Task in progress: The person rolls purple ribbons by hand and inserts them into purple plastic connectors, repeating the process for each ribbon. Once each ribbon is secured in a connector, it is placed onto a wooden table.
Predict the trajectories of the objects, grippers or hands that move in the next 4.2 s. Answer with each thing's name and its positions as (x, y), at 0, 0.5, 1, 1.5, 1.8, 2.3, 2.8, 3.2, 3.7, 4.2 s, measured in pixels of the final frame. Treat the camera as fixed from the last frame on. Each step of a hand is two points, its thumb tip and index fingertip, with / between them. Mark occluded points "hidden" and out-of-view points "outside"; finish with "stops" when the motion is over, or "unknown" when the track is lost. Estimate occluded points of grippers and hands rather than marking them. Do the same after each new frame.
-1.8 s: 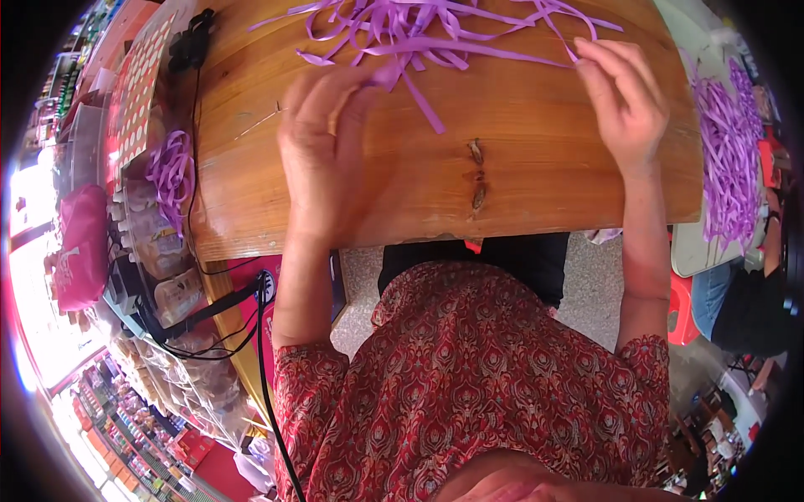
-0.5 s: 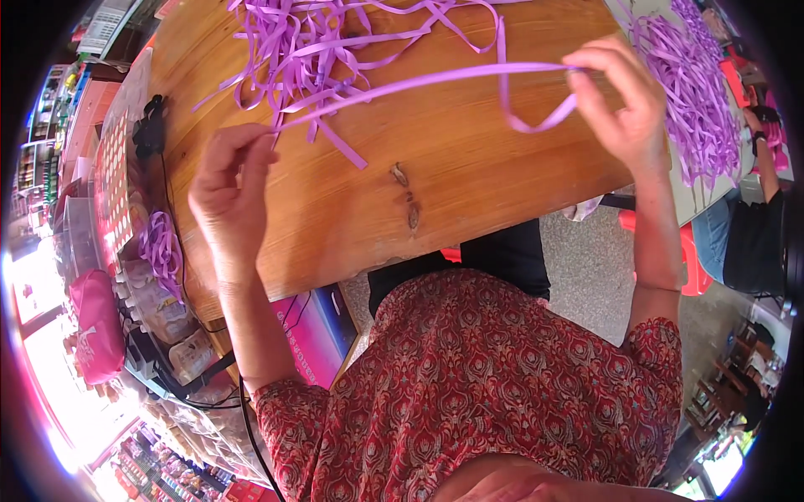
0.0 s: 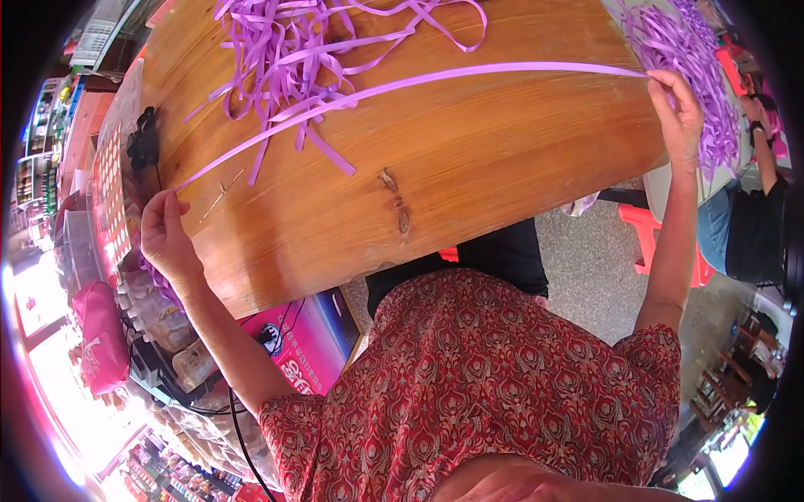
purple ribbon: (421, 79) (377, 64) (396, 107) (374, 109) (357, 114) (355, 101) (345, 103) (362, 89) (373, 82) (359, 91)
purple plastic connector socket: hidden hidden hidden (304, 130) (333, 135) (380, 149) (381, 140) (437, 113) (420, 117) (408, 103)
left hand: (169, 197)/(170, 191) (171, 191)/(171, 175) (184, 162)/(195, 145) (299, 146)/(277, 104) (326, 145)/(323, 124) (365, 157)/(364, 136) (358, 150)/(360, 129) (417, 132)/(418, 119) (431, 133)/(436, 128) (413, 127)/(403, 102)
right hand: (654, 81)/(650, 71) (691, 78)/(676, 51) (634, 40)/(624, 20) (466, 93)/(452, 79) (399, 128)/(370, 80) (384, 172)/(357, 140) (396, 153)/(359, 103) outside/(389, 14) (497, 74)/(399, 28) (411, 116)/(390, 97)

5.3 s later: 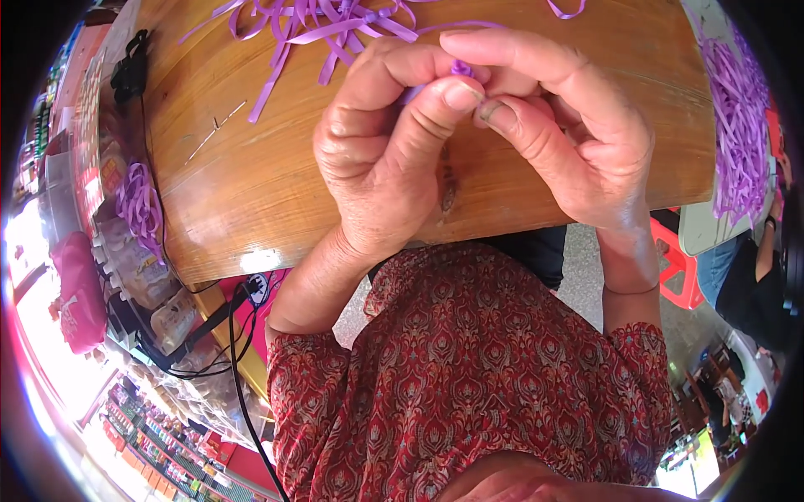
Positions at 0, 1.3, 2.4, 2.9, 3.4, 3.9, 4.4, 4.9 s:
purple ribbon: (459, 24) (518, 20) outside outside (522, 150) (511, 111) (499, 137) (501, 144)
purple plastic connector socket: (461, 70) (433, 47) (469, 31) (427, 37) (133, 35) (449, 15) (462, 35) (465, 36)
purple plastic connector plug: hidden hidden hidden outside (533, 0) outside (486, 34) (500, 42)
left hand: (460, 85)/(459, 61) (421, 62)/(450, 31) (457, 42)/(476, 0) (403, 49)/(437, 24) (135, 58)/(153, 13) (450, 25)/(455, 2) (449, 42)/(462, 32) (443, 40)/(465, 38)
right hand: (489, 105)/(453, 37) (519, 96)/(544, 59) (483, 47)/(465, 19) (475, 33)/(458, 20) (578, 50)/(543, 19) (535, 2)/outside (510, 35)/(499, 20) (517, 57)/(501, 20)

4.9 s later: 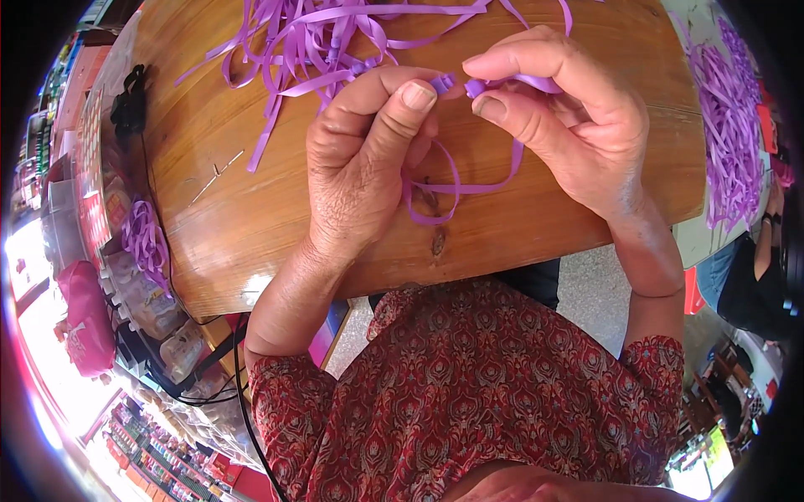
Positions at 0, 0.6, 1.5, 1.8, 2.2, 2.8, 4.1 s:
purple plastic connector socket: (442, 84) (453, 97) (460, 107) (469, 106) (472, 113) (480, 114) (481, 118)
purple plastic connector plug: (475, 88) (470, 98) (479, 104) (486, 104) (485, 113) (497, 112) (495, 116)
left hand: (421, 91)/(442, 85) (429, 89)/(456, 99) (451, 125)/(447, 114) (447, 124)/(454, 101) (458, 133)/(466, 114) (467, 134)/(478, 100) (451, 135)/(462, 107)
right hand: (493, 100)/(475, 66) (487, 110)/(473, 87) (494, 119)/(479, 81) (498, 113)/(486, 91) (497, 116)/(488, 96) (501, 127)/(486, 94) (506, 130)/(497, 90)

